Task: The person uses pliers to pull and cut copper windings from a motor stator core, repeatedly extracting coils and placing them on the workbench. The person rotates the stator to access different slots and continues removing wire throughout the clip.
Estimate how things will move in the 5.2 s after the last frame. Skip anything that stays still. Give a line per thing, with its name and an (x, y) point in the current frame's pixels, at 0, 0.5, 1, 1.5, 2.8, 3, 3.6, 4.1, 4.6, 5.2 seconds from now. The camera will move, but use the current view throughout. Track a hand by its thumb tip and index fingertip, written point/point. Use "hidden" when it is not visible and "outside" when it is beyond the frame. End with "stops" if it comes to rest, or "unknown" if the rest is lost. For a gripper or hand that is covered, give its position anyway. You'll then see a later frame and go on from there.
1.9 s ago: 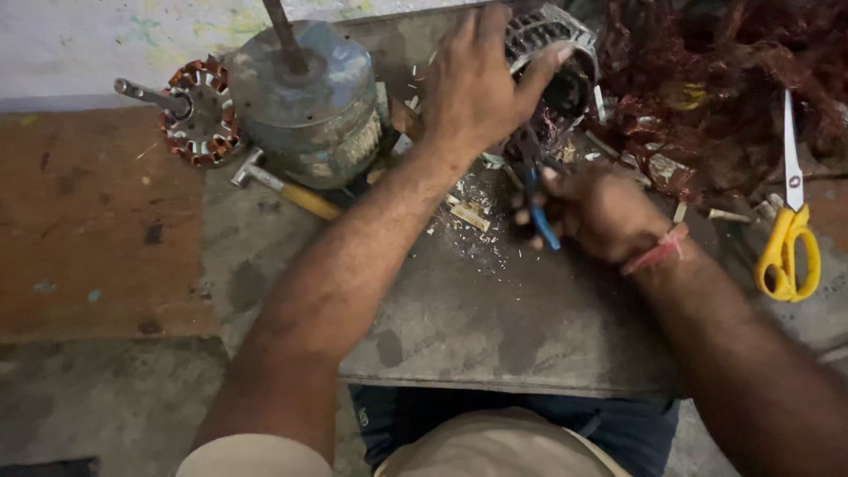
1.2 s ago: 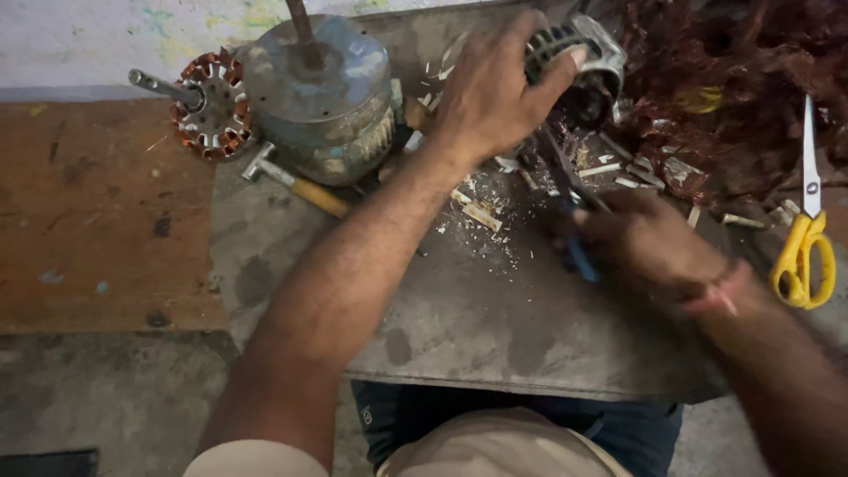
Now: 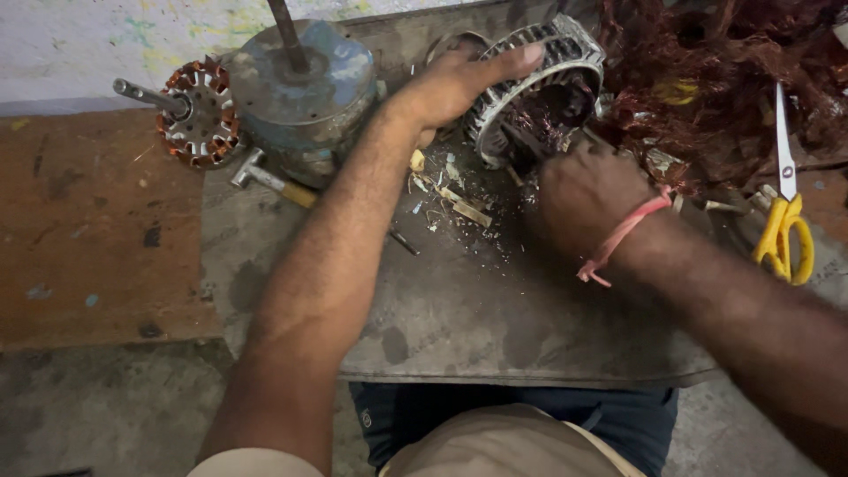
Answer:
silver motor stator housing: (537, 90) (557, 81) (539, 73) (548, 80) (551, 79) (554, 83) (550, 84) (550, 83) (566, 88) (569, 93)
blue-handled pliers: (530, 152) (548, 178) (526, 170) (544, 174) (535, 191) (545, 186) (542, 172) (543, 176) (628, 138) (626, 95)
left hand: (535, 61)/(478, 45) (560, 66)/(507, 23) (550, 66)/(519, 1) (559, 84)/(525, 9) (558, 94)/(531, 11) (560, 93)/(532, 10) (556, 109)/(541, 30) (553, 98)/(531, 22) (538, 165)/(569, 42) (523, 111)/(583, 33)
right hand: (553, 206)/(575, 198) (561, 158)/(551, 179) (554, 153)/(544, 180) (555, 209)/(566, 204) (535, 183)/(531, 207) (539, 182)/(541, 214) (561, 150)/(545, 165) (569, 166)/(557, 182) (611, 169)/(619, 156) (597, 125)/(613, 107)

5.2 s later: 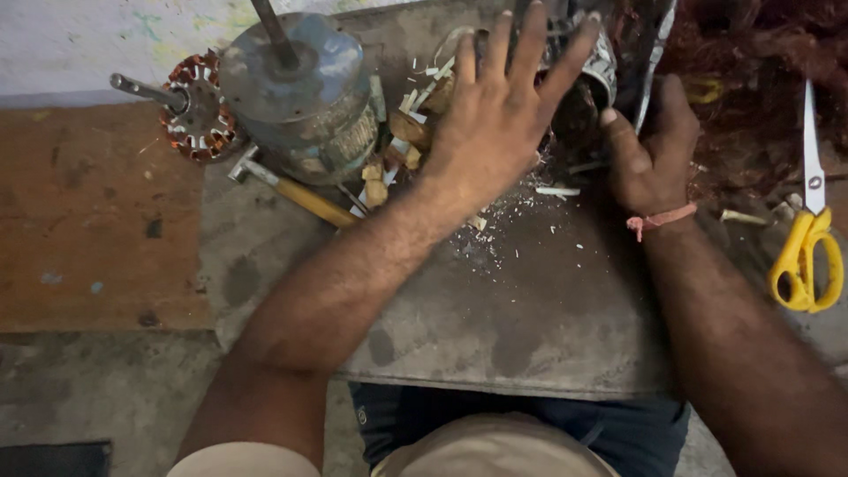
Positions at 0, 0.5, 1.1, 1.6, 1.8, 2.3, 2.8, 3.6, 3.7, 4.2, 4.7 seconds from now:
silver motor stator housing: (578, 80) (577, 78) (586, 78) (581, 79) (572, 83) (569, 86) (563, 97) (529, 81) (526, 83) (540, 75) (537, 75)
blue-handled pliers: (645, 80) (636, 74) (637, 77) (632, 84) (628, 85) (624, 87) (625, 97) (617, 100) (615, 94) (628, 94) (624, 95)
left hand: (529, 99)/(589, 12) (532, 135)/(590, 16) (537, 149)/(585, 29) (513, 102)/(570, 33) (514, 98)/(558, 35) (501, 103)/(554, 44) (508, 113)/(545, 64) (541, 182)/(562, 146) (531, 169)/(541, 107) (527, 157)/(552, 98) (538, 157)/(564, 94)
right hand: (611, 114)/(630, 93) (609, 106)/(665, 67) (610, 105)/(651, 71) (610, 101)/(650, 45) (607, 97)/(651, 46) (609, 106)/(657, 56) (605, 107)/(648, 60) (591, 112)/(617, 89) (596, 114)/(629, 84) (604, 101)/(624, 66) (602, 107)/(626, 84)

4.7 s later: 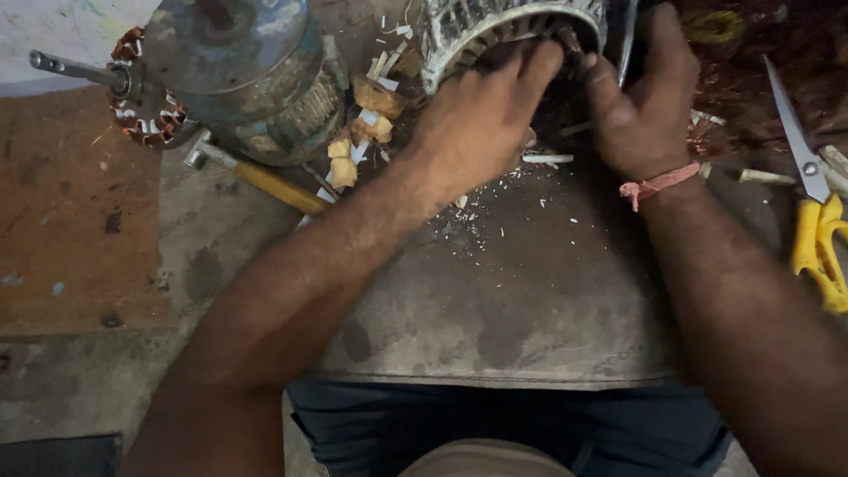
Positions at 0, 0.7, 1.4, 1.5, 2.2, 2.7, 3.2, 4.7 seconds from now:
silver motor stator housing: (511, 29) (518, 26) (491, 49) (493, 48) (507, 51) (501, 54) hidden (515, 57)
blue-handled pliers: (623, 42) (619, 46) (639, 56) (635, 51) (563, 118) (530, 111) (518, 107) (543, 128)
left hand: (523, 131)/(545, 50) (525, 117)/(510, 61) (502, 79)/outside (503, 82)/outside (499, 80)/(471, 30) (497, 81)/(468, 20) unknown
right hand: (596, 61)/(625, 28) (600, 66)/(624, 57) (611, 78)/(648, 33) (602, 79)/(619, 57) (596, 171)/(630, 142) (571, 185)/(593, 173) (553, 160)/(567, 173) (578, 198)/(601, 176)

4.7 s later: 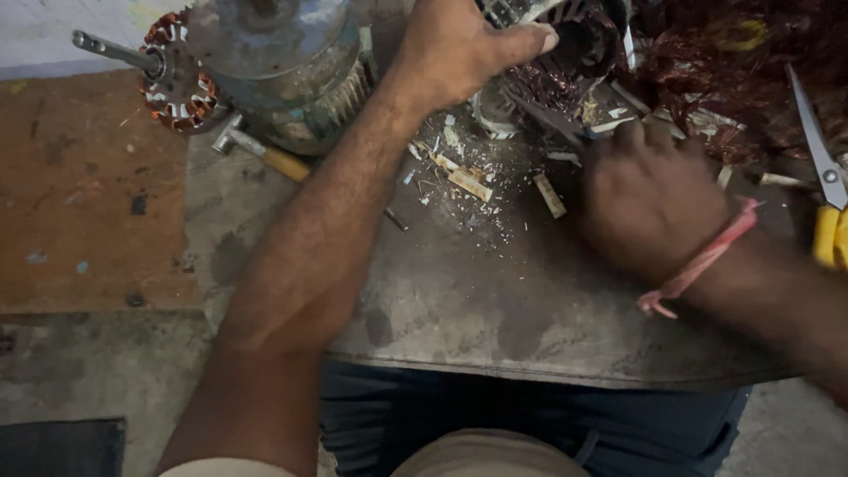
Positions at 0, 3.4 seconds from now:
left hand: (549, 40)/outside (591, 36)/outside
right hand: (598, 199)/(621, 179) (583, 104)/(572, 137)

